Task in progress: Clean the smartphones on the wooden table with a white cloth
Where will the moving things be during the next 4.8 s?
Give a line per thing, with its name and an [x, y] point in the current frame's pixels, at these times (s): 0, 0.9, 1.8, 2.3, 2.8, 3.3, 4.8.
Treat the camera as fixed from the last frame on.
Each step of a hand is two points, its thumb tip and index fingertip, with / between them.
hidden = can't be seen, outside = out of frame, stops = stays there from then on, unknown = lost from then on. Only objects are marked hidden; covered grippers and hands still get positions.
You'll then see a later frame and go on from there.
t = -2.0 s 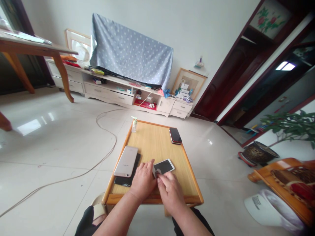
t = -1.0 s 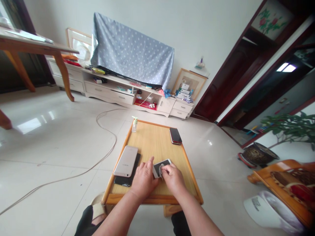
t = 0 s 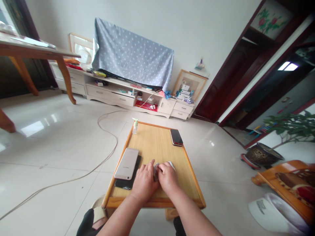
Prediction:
small white cloth: [156, 170] [160, 174] [165, 177] [161, 178] [166, 169] [168, 168] [165, 163]
right hand: [160, 168]/[158, 171] [165, 175]/[162, 176] [169, 179]/[165, 176] [168, 180]/[161, 175] [170, 170]/[166, 165] [168, 171]/[168, 165] [165, 167]/[163, 162]

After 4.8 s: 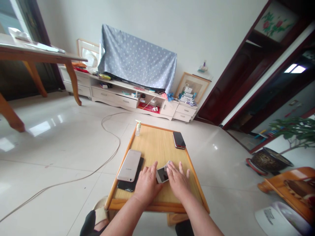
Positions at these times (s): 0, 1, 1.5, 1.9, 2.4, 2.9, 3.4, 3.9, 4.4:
white smartphone with dark screen: [164, 174] [170, 169] [173, 170] stops
small white cloth: [168, 166] [178, 163] [183, 166] [181, 168] [184, 167] [185, 167] [184, 166] [185, 168] [185, 170]
left hand: [159, 182]/[158, 163] [166, 181]/[163, 167] [171, 181]/[166, 168] stops
right hand: [168, 170]/[166, 165] [175, 170]/[170, 164] [183, 172]/[177, 165] [184, 175]/[176, 168] [185, 174]/[178, 166] [185, 174]/[180, 166] [185, 173]/[180, 165] [185, 175]/[181, 167] [185, 176]/[180, 168]

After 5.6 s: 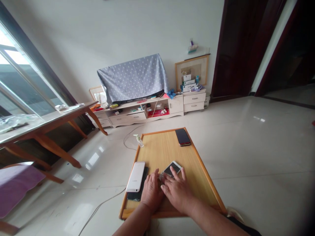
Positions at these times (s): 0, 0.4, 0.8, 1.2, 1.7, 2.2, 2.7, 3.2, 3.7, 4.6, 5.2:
small white cloth: [162, 178] [160, 175] [164, 172] [174, 169] [174, 172] [167, 178] [164, 178] [161, 173] [176, 169] [174, 167] [172, 166]
right hand: [164, 183]/[161, 176] [162, 182]/[158, 175] [165, 178]/[163, 171] [172, 177]/[171, 168] [173, 181]/[171, 172] [168, 186]/[165, 178] [166, 184]/[163, 176] [160, 183]/[158, 173] [174, 175]/[173, 169] [172, 175]/[170, 169] [170, 173]/[169, 166]

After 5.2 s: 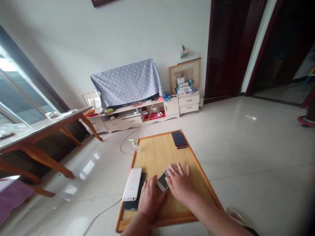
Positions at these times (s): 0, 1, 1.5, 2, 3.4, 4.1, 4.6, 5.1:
white smartphone with dark screen: [165, 178] [167, 175] [174, 171] [180, 165] [179, 140] [179, 138] stops
small white cloth: [169, 170] [184, 179] [189, 191] [192, 184] [198, 173] stops
left hand: [163, 191]/[157, 177] [169, 187]/[160, 174] [183, 180]/[170, 175] [183, 174]/[175, 173] [179, 142]/[179, 143] [181, 141]/[179, 141] [183, 142]/[179, 140] [184, 142]/[179, 141]
right hand: [167, 178]/[166, 170] [189, 180]/[185, 181] [184, 176]/[186, 185] [190, 176]/[192, 178] [197, 162]/[195, 169] [197, 164]/[195, 170] stops

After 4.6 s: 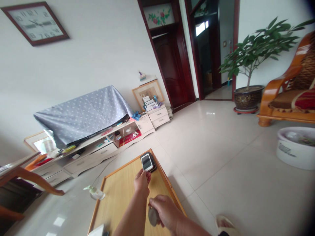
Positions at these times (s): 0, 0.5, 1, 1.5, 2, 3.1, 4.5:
rose-gold smartphone: [96, 231] [96, 231] [96, 231] outside outside outside [133, 234]
small white cloth: [153, 216] [152, 217] [149, 218] outside outside [139, 228] [134, 223]
left hand: [146, 171]/[143, 169] [147, 171]/[143, 169] [141, 184]/[139, 184] outside outside outside outside
right hand: [152, 202]/[152, 212] [151, 203]/[152, 213] [149, 214]/[148, 214] outside outside [137, 234]/[135, 213] [139, 216]/[139, 220]

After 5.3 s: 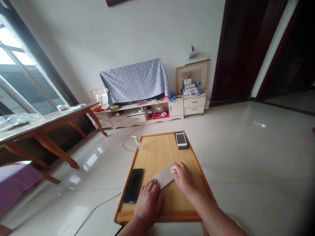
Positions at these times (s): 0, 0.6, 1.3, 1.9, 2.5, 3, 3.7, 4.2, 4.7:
small white cloth: [173, 170] [163, 176] [181, 169] [171, 169] [173, 172] [171, 170] hidden hidden hidden
right hand: [175, 170]/[172, 172] [164, 187]/[161, 177] [183, 166]/[179, 164] [173, 176]/[169, 171] [175, 171]/[172, 171] [171, 176]/[168, 175] [161, 189]/[160, 180] [161, 187]/[160, 178] [161, 184]/[160, 176]

